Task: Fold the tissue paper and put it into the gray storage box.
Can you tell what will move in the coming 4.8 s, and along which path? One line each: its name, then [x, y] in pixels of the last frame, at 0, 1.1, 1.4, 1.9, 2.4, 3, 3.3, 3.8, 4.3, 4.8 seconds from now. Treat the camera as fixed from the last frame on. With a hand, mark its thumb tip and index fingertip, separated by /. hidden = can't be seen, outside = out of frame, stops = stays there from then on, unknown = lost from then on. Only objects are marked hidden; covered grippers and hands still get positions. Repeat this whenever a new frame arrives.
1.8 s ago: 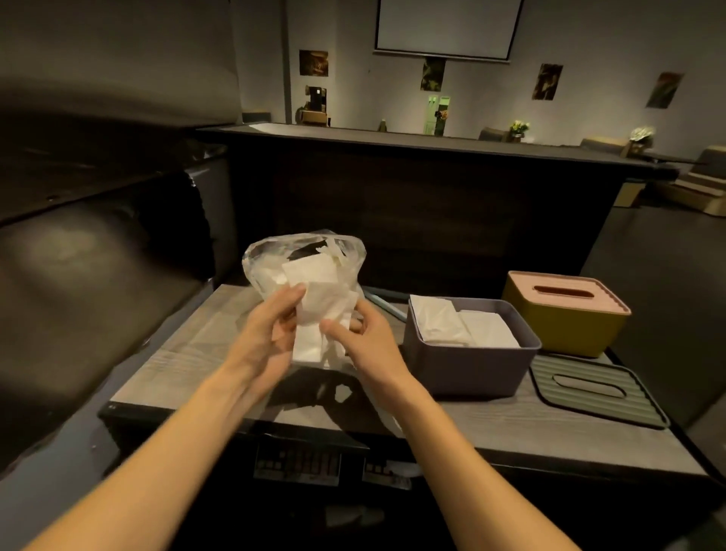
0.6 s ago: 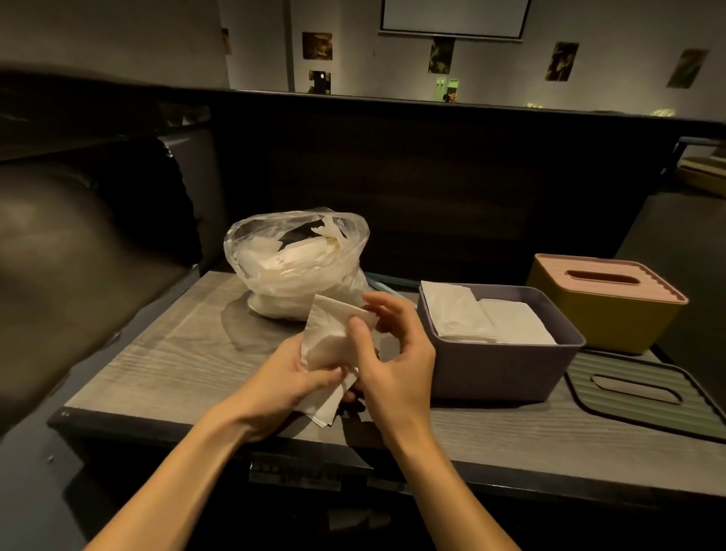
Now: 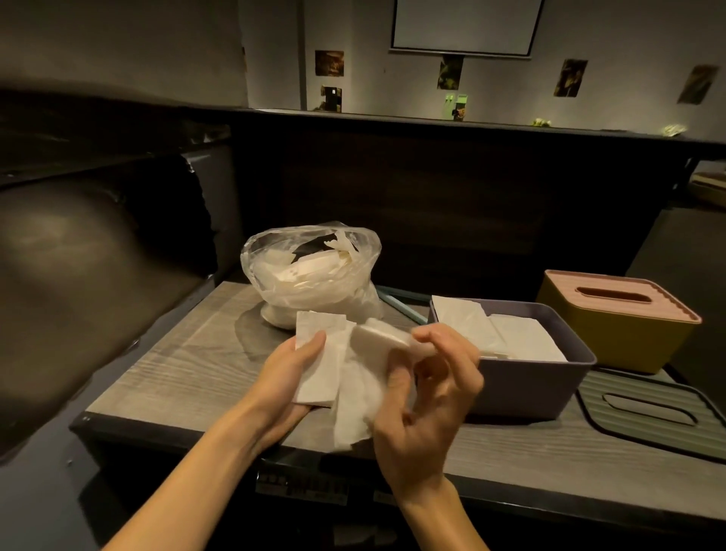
white tissue stack: [323, 361] [309, 358] [308, 359] [311, 359] [309, 358] [316, 354] [321, 359] [319, 358] [322, 353] [317, 351]
left hand: [328, 333]/[351, 332] [316, 346]/[323, 326] [316, 342]/[323, 325] [318, 346]/[325, 328] [312, 339]/[324, 328] [329, 357]/[325, 326] [335, 368]/[328, 336] [317, 338]/[321, 323] [314, 343]/[318, 324] [307, 337]/[310, 320]
right hand: [395, 359]/[422, 328] [292, 276]/[311, 240] [300, 266]/[310, 259] [305, 244]/[300, 248] [328, 196]/[328, 183] [332, 330]/[346, 297] [367, 327]/[364, 315] [343, 339]/[352, 319] [359, 331]/[365, 324] [349, 335]/[354, 335]

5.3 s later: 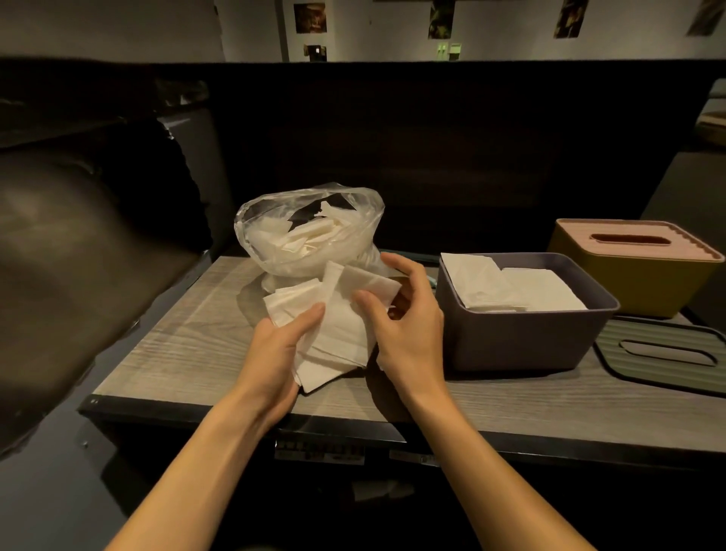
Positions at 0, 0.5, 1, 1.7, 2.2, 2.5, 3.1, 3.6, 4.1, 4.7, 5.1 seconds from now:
white tissue stack: [331, 324] [332, 326] [322, 332] [342, 315] [349, 312] [343, 318] [444, 239] [561, 247] [538, 280] [543, 290] [520, 290]
left hand: [320, 304]/[328, 290] [324, 306]/[333, 291] [314, 294]/[344, 292] [326, 335]/[302, 269] [330, 333]/[327, 287] [322, 321]/[303, 282] [416, 224]/[402, 176] [551, 210]/[553, 181] [544, 251]/[544, 236] [546, 267]/[549, 267] [500, 308]/[483, 275]
right hand: [359, 291]/[381, 257] [374, 277]/[400, 242] [335, 298]/[360, 253] [354, 336]/[365, 273] [350, 335]/[366, 271] [365, 310]/[358, 294] [480, 242]/[475, 199] [600, 249]/[605, 213] [574, 275]/[567, 268] [589, 305]/[552, 299] [551, 303]/[525, 291]

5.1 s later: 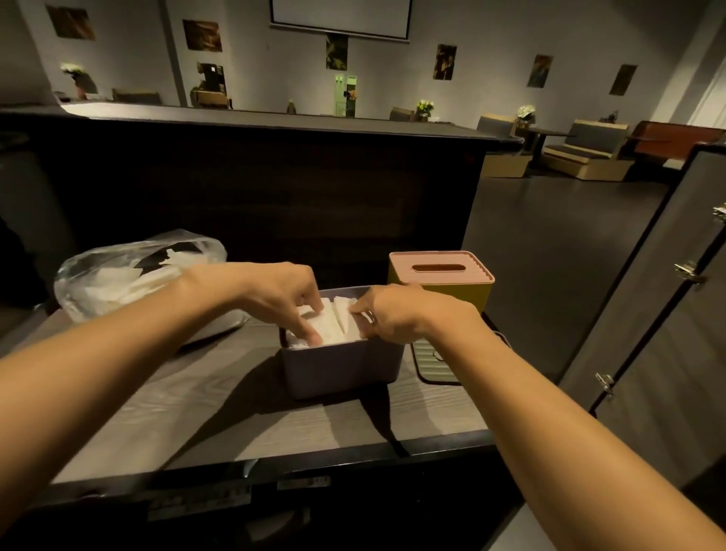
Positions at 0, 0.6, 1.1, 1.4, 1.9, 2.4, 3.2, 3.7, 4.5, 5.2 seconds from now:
white tissue stack: [349, 318] [356, 314] [363, 311] stops
white tissue stack: hidden hidden hidden hidden hidden [141, 249] [141, 226] [94, 211] [151, 363] [143, 354]
left hand: [322, 338]/[318, 308] [322, 326]/[315, 306] [183, 260]/[194, 254] [127, 305]/[152, 260] [147, 310]/[160, 280] [135, 250]/[145, 254] [141, 243]/[134, 218] [98, 212]/[116, 197] [125, 343]/[168, 335] [125, 345]/[159, 334]
right hand: [369, 327]/[355, 318] [362, 302]/[343, 288] [214, 258]/[193, 243] [145, 277]/[138, 253] [150, 265]/[159, 277] [140, 252]/[142, 252] [161, 216]/[160, 214] [112, 214]/[133, 194] [160, 336]/[163, 340] [181, 293]/[168, 305]

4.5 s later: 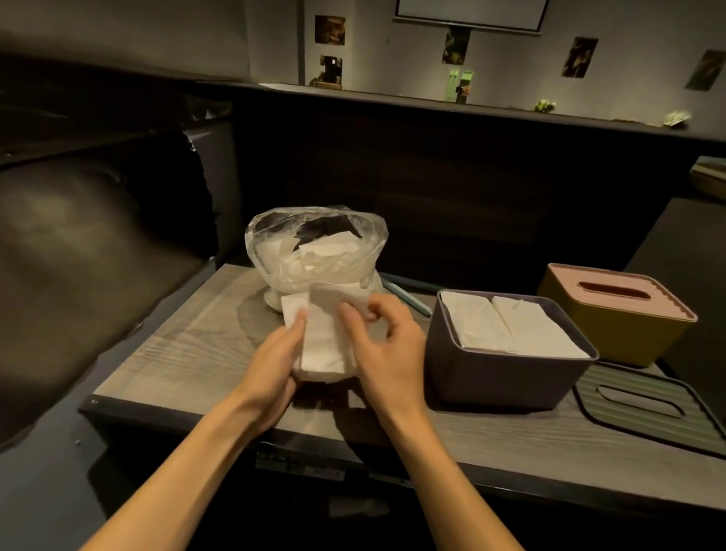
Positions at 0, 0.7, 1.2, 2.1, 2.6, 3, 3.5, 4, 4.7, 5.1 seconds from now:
white tissue stack: [327, 333] [325, 323] [314, 344] [316, 346] [316, 346] [324, 370] [318, 363] [305, 345] [322, 341] [321, 347]
left hand: [306, 308]/[336, 309] [303, 310]/[329, 306] [314, 322]/[331, 314] [315, 322]/[334, 314] [315, 325]/[333, 318] [257, 335]/[271, 325] [324, 335]/[341, 328] [290, 312]/[327, 325] [313, 316]/[337, 314] [311, 312]/[342, 320]
right hand: [342, 309]/[345, 314] [377, 272]/[362, 281] [334, 236]/[324, 215] [345, 228]/[346, 243] [374, 153]/[359, 174] [361, 282]/[347, 299] [379, 258]/[369, 263] [315, 371]/[298, 347] [355, 300]/[349, 294] [349, 328]/[355, 308]

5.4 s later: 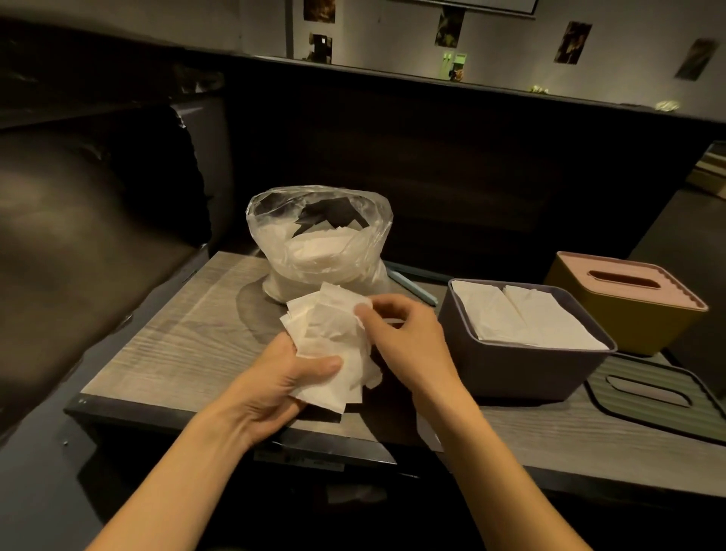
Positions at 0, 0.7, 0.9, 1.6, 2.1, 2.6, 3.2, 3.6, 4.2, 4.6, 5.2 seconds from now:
white tissue stack: [330, 344] [321, 338] [326, 342] [341, 339] [344, 342] [336, 327] [362, 345] [358, 333] [361, 327] [355, 336] [457, 290]
left hand: [346, 368]/[346, 321] [331, 323]/[342, 307] [313, 298]/[357, 305] [328, 331]/[343, 316] [310, 305]/[348, 306] [323, 304]/[344, 302] [332, 360]/[327, 278] [334, 337]/[312, 275] [326, 340]/[314, 274] [329, 337]/[308, 286] [414, 284]/[404, 224]
right hand: [363, 298]/[360, 293] [379, 266]/[369, 266] [353, 301]/[348, 292] [397, 301]/[387, 291] [367, 311]/[376, 282] [359, 342]/[357, 327] [387, 359]/[394, 291] [398, 344]/[404, 293] [391, 333]/[400, 291] [391, 335]/[387, 321] [499, 292]/[491, 264]

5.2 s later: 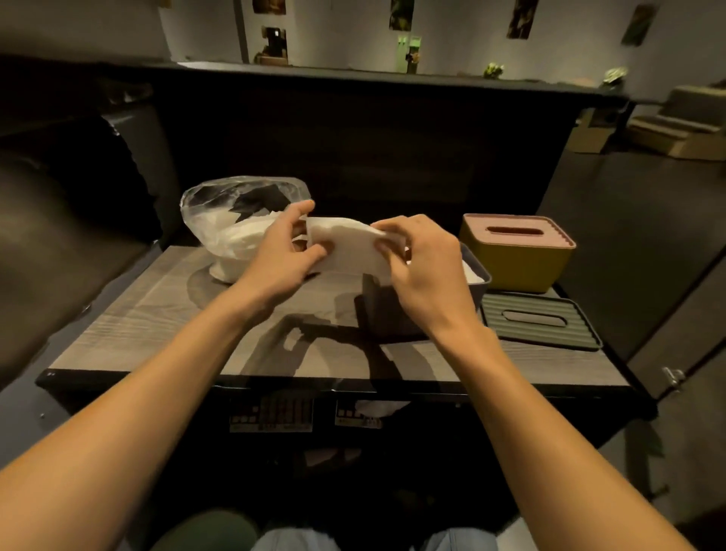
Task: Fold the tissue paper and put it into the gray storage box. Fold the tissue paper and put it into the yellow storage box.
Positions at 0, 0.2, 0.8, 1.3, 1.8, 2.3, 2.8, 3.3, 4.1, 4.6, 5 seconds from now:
white tissue stack: [348, 245] [416, 227] [441, 263] [434, 276] [448, 263] [449, 263] [446, 269] hidden hidden hidden hidden
gray storage box: [408, 301] [408, 301] [408, 301] [408, 301] [408, 301] [408, 301] [408, 301] [408, 301] [423, 300] [531, 307] [528, 306]
green ribbed lid: [537, 320] [537, 320] [537, 320] [537, 320] [537, 320] [523, 317] [427, 216] [417, 254] [414, 267] [526, 273] [520, 274]
yellow storage box with pink lid: [517, 251] [517, 251] [517, 251] [517, 251] [517, 251] [517, 251] [517, 251] [517, 251] [517, 251] [517, 251] [479, 241]
left hand: [323, 247]/[311, 199] [394, 214]/[378, 167] [438, 243]/[437, 241] [441, 251]/[434, 242] [457, 276]/[429, 242] [458, 279]/[433, 241] [407, 198]/[406, 178] [379, 239]/[363, 225] [389, 245]/[372, 232] [515, 236]/[495, 220] [470, 243]/[467, 225]
right hand: [382, 243]/[374, 222] [439, 239]/[441, 207] [463, 270]/[450, 266] [434, 261]/[427, 247] [509, 265]/[491, 248] [505, 277]/[496, 279] [425, 171]/[421, 161] [447, 236]/[456, 220] [436, 250]/[438, 237] [530, 257]/[527, 244] [532, 253]/[532, 242]

